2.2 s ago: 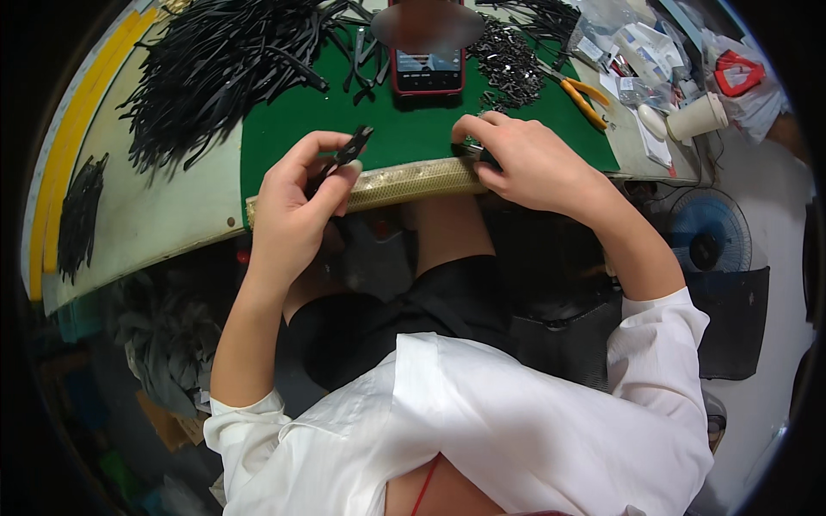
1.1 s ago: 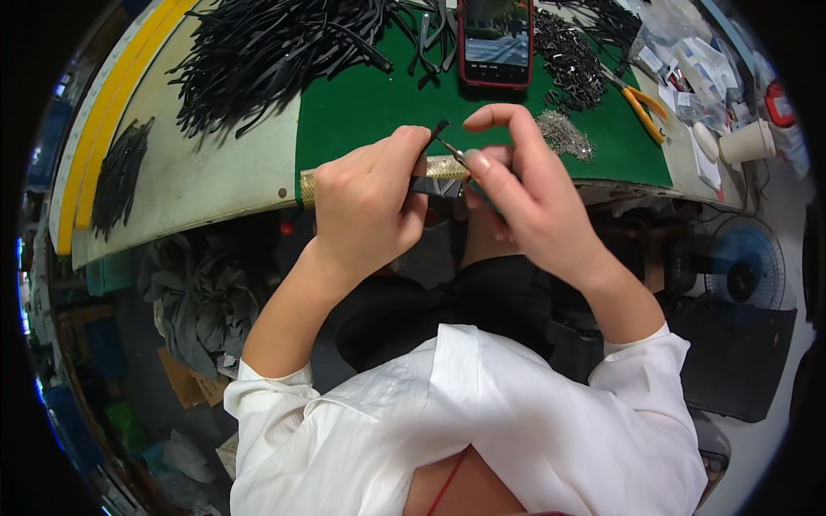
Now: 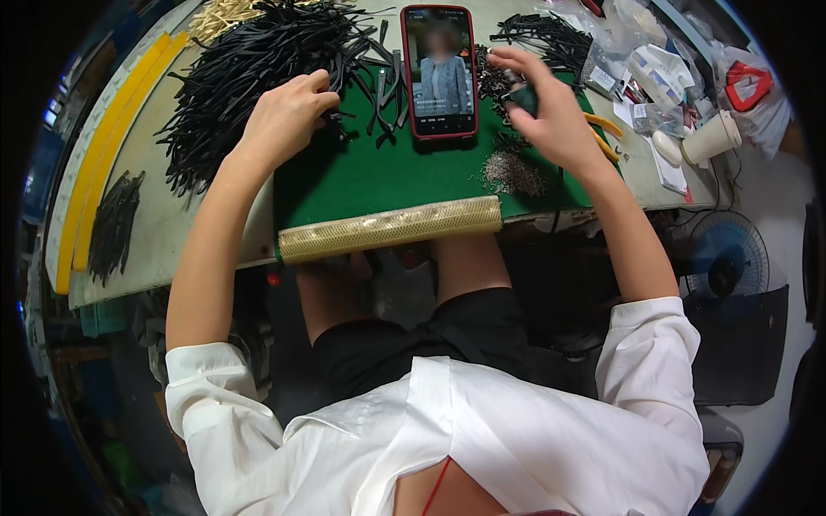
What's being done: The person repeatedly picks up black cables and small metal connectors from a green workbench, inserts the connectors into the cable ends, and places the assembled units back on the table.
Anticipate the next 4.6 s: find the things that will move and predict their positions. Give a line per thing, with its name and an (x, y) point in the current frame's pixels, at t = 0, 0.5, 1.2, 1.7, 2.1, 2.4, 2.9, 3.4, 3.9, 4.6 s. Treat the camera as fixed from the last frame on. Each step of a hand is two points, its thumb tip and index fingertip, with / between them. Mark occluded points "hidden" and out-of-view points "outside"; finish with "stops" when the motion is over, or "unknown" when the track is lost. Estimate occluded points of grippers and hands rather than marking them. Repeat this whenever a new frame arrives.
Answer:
teal-handled screwdriver: (519, 94) (504, 192) (519, 205) (526, 204) (525, 205) (514, 196) (483, 200) (440, 237) (432, 213) (458, 237)
bunch of black eyeglass temple arms: (328, 117) (342, 146) (347, 206) (348, 211) (348, 212) (348, 210) (389, 217) (391, 224) (398, 214) hidden
left hand: (316, 121)/(328, 104) (362, 160)/(353, 145) (357, 219)/(367, 199) (361, 219)/(365, 195) (361, 223)/(367, 198) (360, 222)/(365, 197) (372, 226)/(381, 192) (368, 229)/(384, 194) (365, 196)/(370, 170) (407, 80)/(372, 66)
right hand: (512, 106)/(496, 58) (502, 205)/(488, 173) (516, 212)/(507, 187) (522, 210)/(512, 188) (523, 212)/(508, 189) (515, 208)/(495, 184) (472, 218)/(450, 183) (429, 223)/(405, 203) (421, 210)/(424, 189) (438, 250)/(432, 218)

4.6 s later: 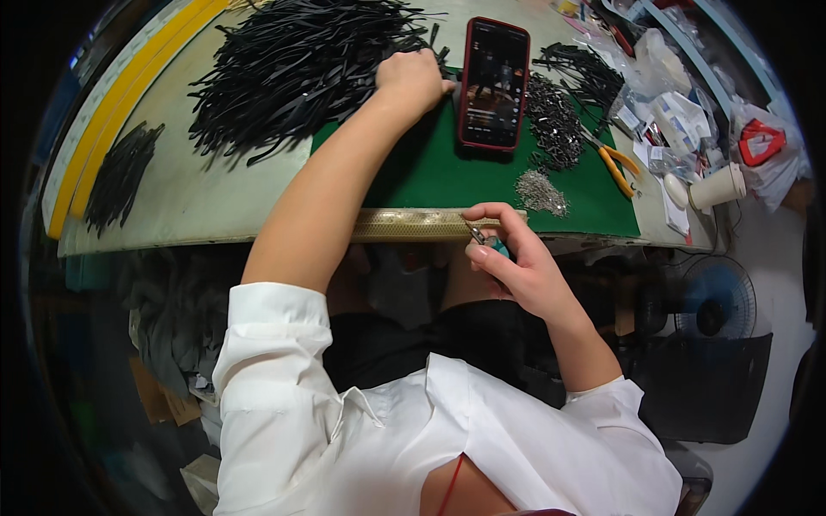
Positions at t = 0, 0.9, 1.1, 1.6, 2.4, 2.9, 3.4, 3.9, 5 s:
teal-handled screwdriver: (489, 243) (561, 219) (558, 218) (552, 219) (546, 220) (539, 214) (528, 209) (495, 240) (468, 232)
bunch of black eyeglass temple arms: hidden (373, 123) (423, 100) (372, 75) (392, 211) (392, 213) (399, 214) (438, 233) (426, 234)
left hand: (451, 85)/(418, 65) (386, 129)/(382, 104) (423, 119)/(413, 100) (380, 99)/(395, 73) (405, 224)/(407, 215) (402, 223)/(413, 205) (409, 225)/(425, 200) (416, 240)/(438, 194) (413, 234)/(415, 215)
right hand: (470, 252)/(465, 221) (544, 221)/(540, 197) (541, 220)/(538, 193) (547, 229)/(541, 204) (542, 227)/(533, 203) (535, 222)/(525, 201) (531, 224)/(517, 198) (483, 245)/(460, 208) (452, 239)/(459, 196)

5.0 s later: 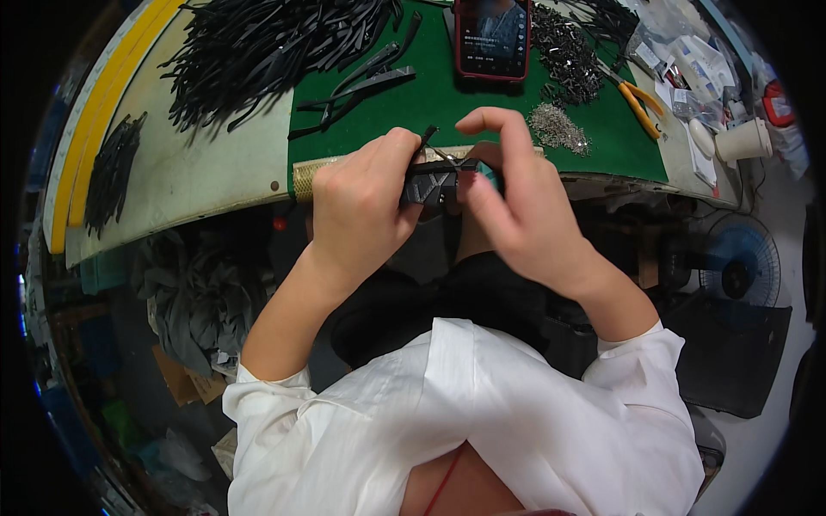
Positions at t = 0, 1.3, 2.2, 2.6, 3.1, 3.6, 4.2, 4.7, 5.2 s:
teal-handled screwdriver: (476, 173) (564, 154) (547, 139) (545, 137) (558, 131) (557, 147) stops
bunch of black eyeglass temple arms: (427, 178) (339, 68) (344, 122) (385, 176) (386, 166) (383, 156) stops
left hand: (413, 179)/(412, 156) (341, 73)/(357, 37) (366, 131)/(369, 92) (405, 187)/(411, 145) (401, 176)/(407, 143) (403, 163)/(404, 141) (397, 172)/(402, 144) stops
right hand: (458, 181)/(462, 132) (557, 164)/(549, 137) (546, 150)/(534, 127) (548, 149)/(531, 117) (554, 146)/(544, 118) (545, 158)/(539, 131) stops

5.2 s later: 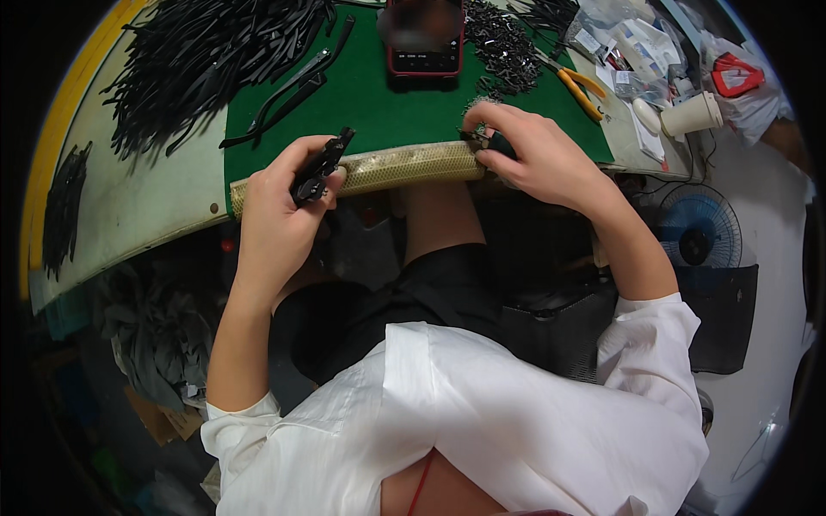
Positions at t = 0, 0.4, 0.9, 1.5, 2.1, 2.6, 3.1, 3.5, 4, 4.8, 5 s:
teal-handled screwdriver: (493, 142) (493, 139) (480, 131) (451, 149) (431, 168) (405, 160) (514, 158) (525, 144) (506, 151) (492, 144) (493, 137)
bunch of black eyeglass temple arms: (319, 170) (320, 171) (318, 168) (353, 164) (356, 173) (355, 170) (267, 79) (276, 78) (304, 118) (303, 142) (331, 151)
black eyeglass temple arm: (272, 99) (272, 99) (272, 99) (272, 99) (272, 99) (272, 99) (291, 80) hidden hidden hidden hidden
left hand: (329, 184)/(338, 150) (333, 179)/(338, 150) (323, 188)/(338, 146) (344, 166)/(357, 117) (335, 176)/(352, 123) (333, 176)/(343, 128) (284, 82)/(262, 77) (295, 87)/(274, 78) (325, 134)/(323, 121) (328, 145)/(326, 110) (329, 157)/(342, 104)
right hand: (483, 151)/(475, 127) (484, 147)/(476, 124) (476, 144)/(466, 118) (433, 163)/(410, 121) (410, 173)/(382, 131) (384, 171)/(400, 115) (491, 167)/(499, 123) (514, 158)/(512, 124) (500, 162)/(489, 137) (494, 155)/(475, 132) (473, 162)/(449, 127)

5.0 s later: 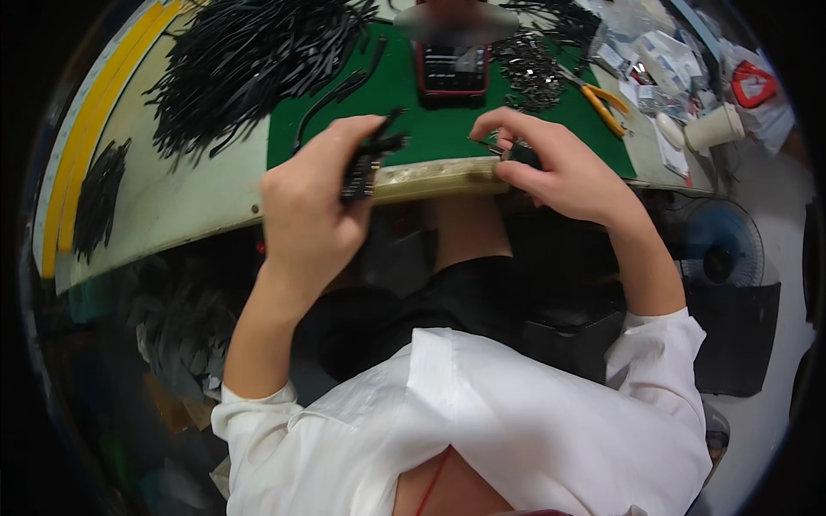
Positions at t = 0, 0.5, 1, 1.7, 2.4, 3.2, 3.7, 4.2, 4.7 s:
teal-handled screwdriver: (516, 152) (457, 181) (441, 185) (543, 169) (537, 171) (520, 156) (467, 177) (458, 189) (470, 167)
bunch of black eyeglass temple arms: (365, 163) (383, 180) (386, 189) (329, 80) (312, 122) (334, 140) (381, 177) (392, 187) (359, 44)
black eyeglass temple arm: (324, 99) (324, 99) (324, 99) (339, 85) (329, 118) hidden hidden hidden hidden
left hand: (364, 168)/(376, 121) (371, 171)/(388, 128) (369, 183)/(389, 137) (331, 92)/(312, 86) (339, 130)/(347, 109) (354, 153)/(359, 114) (380, 175)/(394, 127) (374, 184)/(396, 126) (338, 66)/(340, 40)
right hand: (498, 176)/(476, 142) (448, 180)/(415, 139) (441, 161)/(428, 147) (526, 177)/(531, 139) (533, 180)/(521, 155) (527, 171)/(505, 143) (453, 193)/(426, 136) (454, 155)/(438, 142) (443, 176)/(457, 127)

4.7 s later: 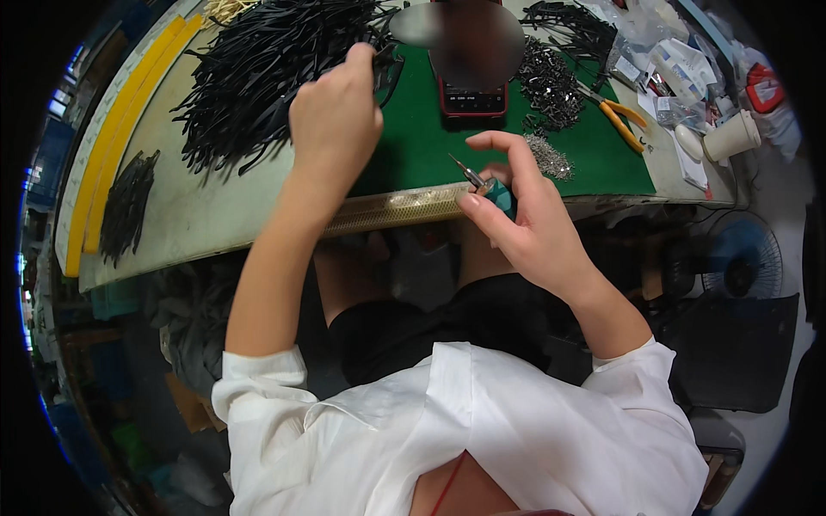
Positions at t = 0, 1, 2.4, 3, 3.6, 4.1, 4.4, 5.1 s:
teal-handled screwdriver: (490, 191) (550, 186) (525, 175) (505, 172) (459, 215) (462, 187) (483, 207) (503, 211)
bunch of black eyeglass temple arms: (382, 68) (379, 178) (353, 187) (364, 175) (396, 207) (383, 128) (382, 107) (380, 74)
black eyeglass temple arm: (391, 85) (425, 157) hidden hidden hidden hidden hidden hidden
left hand: (363, 90)/(363, 64) (381, 192)/(398, 165) (379, 194)/(380, 163) (398, 179)/(387, 178) (384, 192)/(395, 153) (368, 141)/(370, 107) (392, 53)/(381, 45) (367, 101)/(357, 88)
right hand: (465, 200)/(478, 151) (545, 194)/(536, 171) (523, 183)/(512, 162) (489, 192)/(470, 158) (445, 191)/(427, 170) (438, 193)/(454, 137) (456, 217)/(467, 165) (479, 221)/(483, 184)

